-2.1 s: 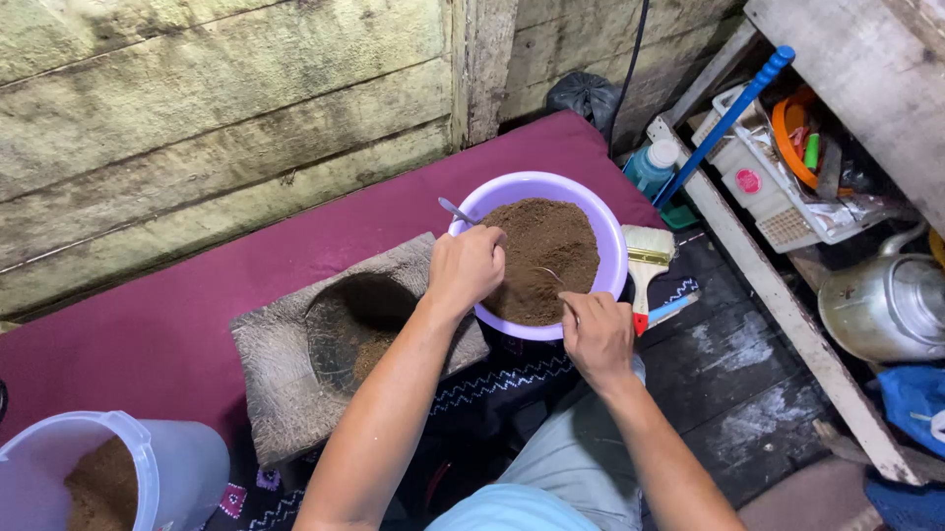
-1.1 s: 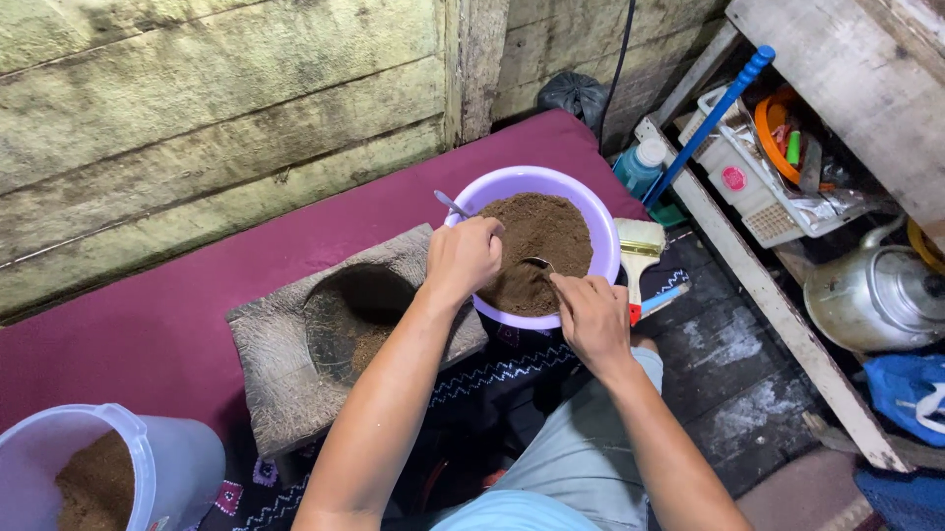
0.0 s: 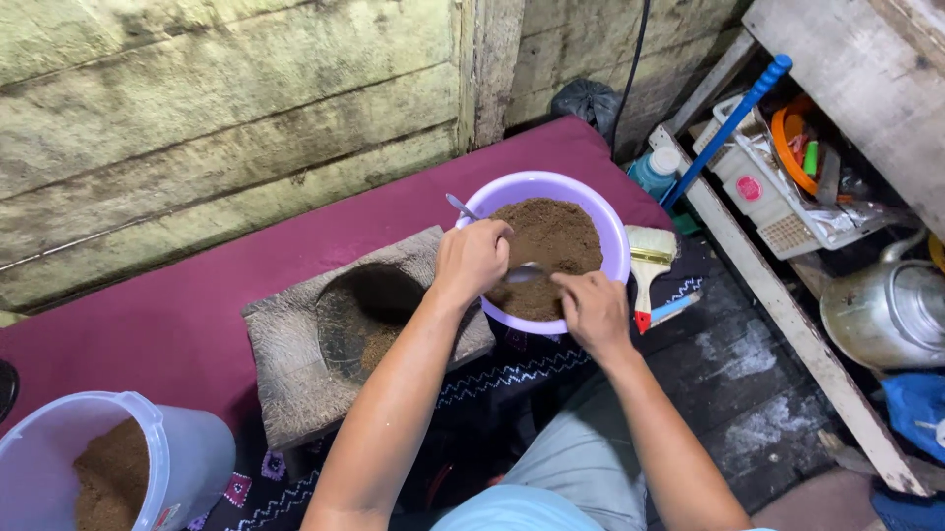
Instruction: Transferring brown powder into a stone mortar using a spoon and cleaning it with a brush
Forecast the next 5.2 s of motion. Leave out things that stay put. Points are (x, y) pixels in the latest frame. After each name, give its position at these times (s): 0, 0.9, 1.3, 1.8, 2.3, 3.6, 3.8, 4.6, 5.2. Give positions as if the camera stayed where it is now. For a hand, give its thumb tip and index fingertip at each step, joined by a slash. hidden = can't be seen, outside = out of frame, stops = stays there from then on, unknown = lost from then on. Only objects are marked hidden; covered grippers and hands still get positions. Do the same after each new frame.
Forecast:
metal spoon: (543, 274) (560, 255) (392, 309) (352, 345) (391, 351) (417, 321) (391, 317) (375, 338) (363, 352)
left hand: (501, 239)/(509, 238) (399, 304)/(419, 294) (324, 321)/(302, 278) (313, 332)/(301, 289) (312, 342)/(296, 299) (312, 323)/(300, 284) (310, 324)/(301, 285) (299, 335)/(295, 293) (293, 348)/(296, 304)
right hand: (562, 294)/(553, 278) (606, 269)/(590, 255) (431, 318)/(403, 311) (379, 362)/(359, 359) (416, 361)/(413, 365) (440, 313)/(422, 316) (429, 318)/(401, 312) (383, 321)/(353, 314) (386, 348)/(362, 347)

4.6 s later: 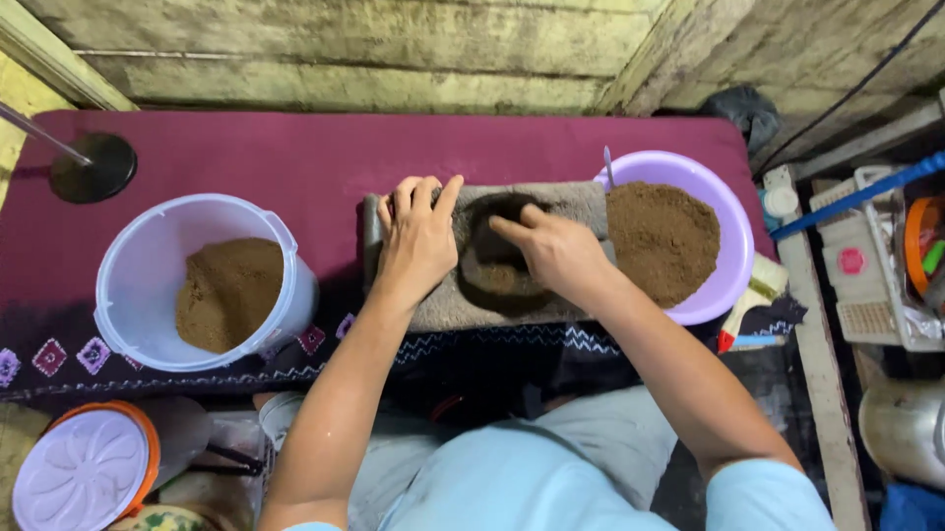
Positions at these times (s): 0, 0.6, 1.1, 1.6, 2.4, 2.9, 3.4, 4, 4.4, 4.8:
metal spoon: (511, 252) (493, 261) (506, 255) (517, 250) (529, 284) (525, 274) (544, 237) (621, 225) (744, 220) (669, 290)
left hand: (444, 221)/(457, 181) (440, 230)/(460, 191) (441, 230)/(459, 191) (442, 225)/(460, 187) (444, 215)/(462, 178) (448, 211)/(462, 175) (452, 202)/(465, 174) (509, 193)/(560, 191) (642, 193)/(648, 182) (656, 272)/(657, 245)
right hand: (521, 239)/(494, 223) (516, 265)/(494, 255) (547, 273)/(514, 253) (541, 260)/(531, 249) (546, 283)/(541, 287) (544, 257)/(532, 264) (575, 214)/(561, 224) (653, 203)/(634, 209) (781, 228)/(759, 222) (686, 314)/(683, 307)

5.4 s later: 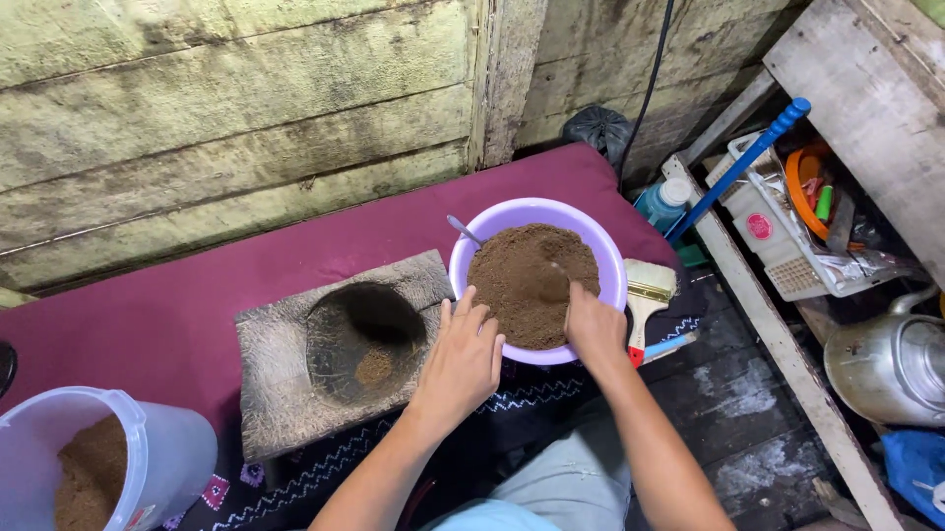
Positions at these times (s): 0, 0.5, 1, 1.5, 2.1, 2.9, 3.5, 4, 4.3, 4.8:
metal spoon: (565, 276) (561, 287) (582, 281) (583, 282) (491, 305) (370, 375) (341, 389) (366, 372) (329, 356) (338, 397)
left hand: (504, 338)/(494, 328) (507, 340)/(496, 328) (506, 341)/(496, 331) (491, 350)/(494, 332) (297, 370)/(314, 351) (282, 398)/(298, 379) (277, 396)/(294, 380) (275, 398)/(289, 381) (277, 395)/(290, 381) (284, 402)/(295, 386)
right hand: (577, 303)/(572, 295) (563, 300)/(559, 291) (593, 294)/(587, 284) (614, 300)/(603, 288) (544, 301)/(524, 294) (369, 364)/(383, 372) (338, 368)/(354, 387) (379, 365)/(376, 359) (350, 373)/(339, 364) (372, 394)/(343, 400)

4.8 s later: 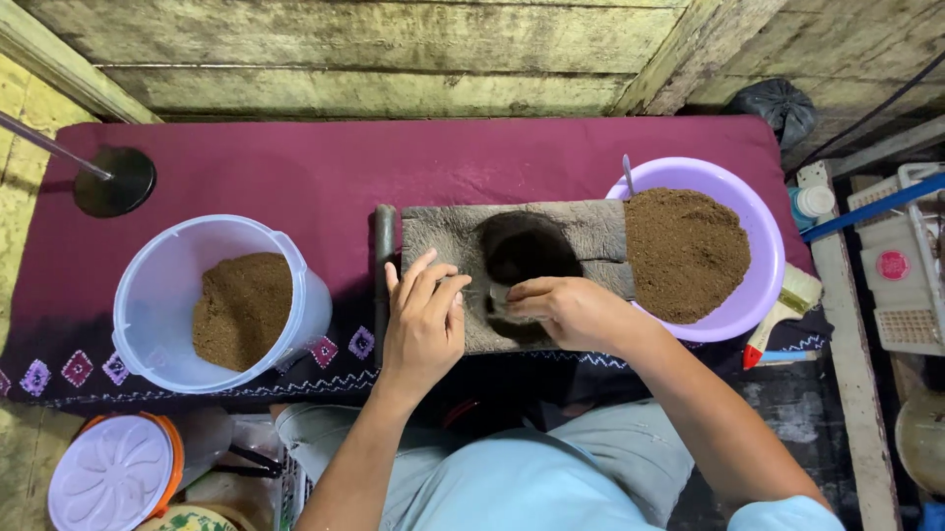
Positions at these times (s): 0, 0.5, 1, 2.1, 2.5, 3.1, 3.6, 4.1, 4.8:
metal spoon: (501, 305) (497, 276) (492, 297) (515, 309) (518, 301) (518, 296) (512, 284) (518, 277) (518, 277)
right hand: (536, 313)/(506, 309) (512, 297)/(498, 275) (493, 286)/(485, 283) (557, 299)/(537, 306) (547, 303)/(546, 308) (545, 293)/(541, 298) (536, 294)/(531, 292) (540, 283)/(532, 282) (542, 294)/(538, 290)

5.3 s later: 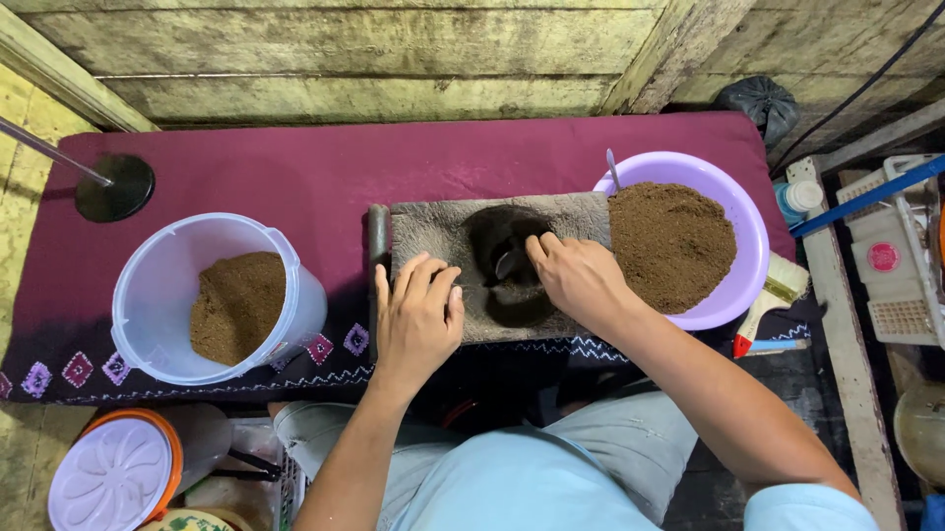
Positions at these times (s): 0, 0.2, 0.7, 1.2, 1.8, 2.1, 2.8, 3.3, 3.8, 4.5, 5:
metal spoon: (512, 255) (512, 245) (512, 254) (523, 280) (527, 294) (527, 291) (527, 278) (654, 226) (740, 227) (656, 238) (509, 312)
left hand: (457, 291)/(458, 274) (458, 291)/(458, 272) (457, 289)/(457, 270) (458, 290)/(457, 271) (460, 280)/(458, 261) (462, 277)/(459, 260) (449, 257)/(463, 242) (567, 219)/(588, 208) (670, 241)/(669, 212) (497, 228)/(503, 236) (460, 241)/(439, 207)
right hand: (545, 263)/(538, 247) (547, 268)/(531, 243) (554, 263)/(523, 239) (550, 287)/(558, 288) (547, 293)/(541, 292) (548, 275)/(539, 284) (556, 252)/(535, 267) (717, 200)/(674, 210) (774, 267)/(756, 236) (688, 256)/(672, 250) (542, 319)/(518, 312)

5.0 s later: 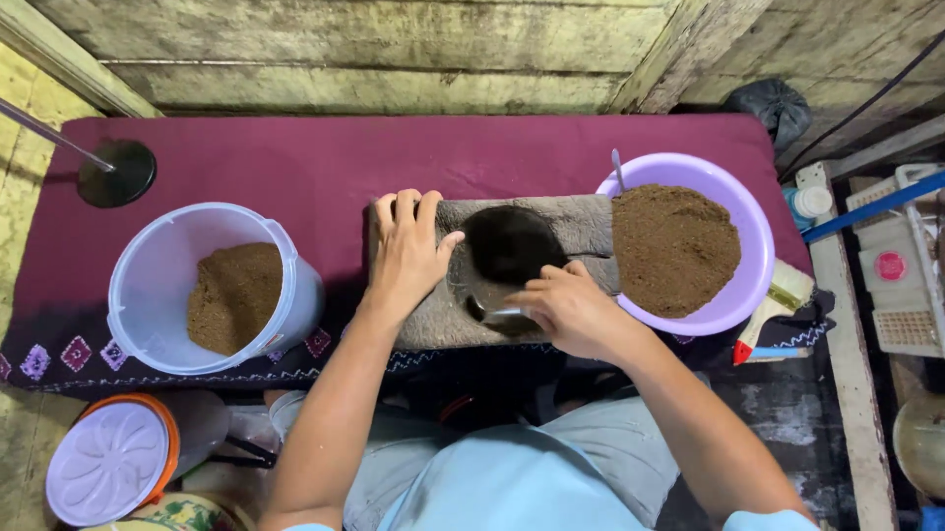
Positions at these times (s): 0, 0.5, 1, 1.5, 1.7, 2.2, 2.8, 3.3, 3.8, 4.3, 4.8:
metal spoon: (505, 311) (502, 312) (505, 274) (499, 282) (493, 279) (513, 251) (499, 252) (523, 271) (526, 279) (529, 296) (524, 305)
right hand: (538, 319)/(514, 311) (524, 317)/(515, 322) (531, 273)/(521, 278) (527, 281)/(508, 278) (520, 279)/(499, 277) (545, 274)/(525, 248) (537, 275)/(512, 246) (547, 280)/(550, 274) (553, 281)/(569, 289) (564, 303)/(570, 302) (548, 302)/(544, 308)

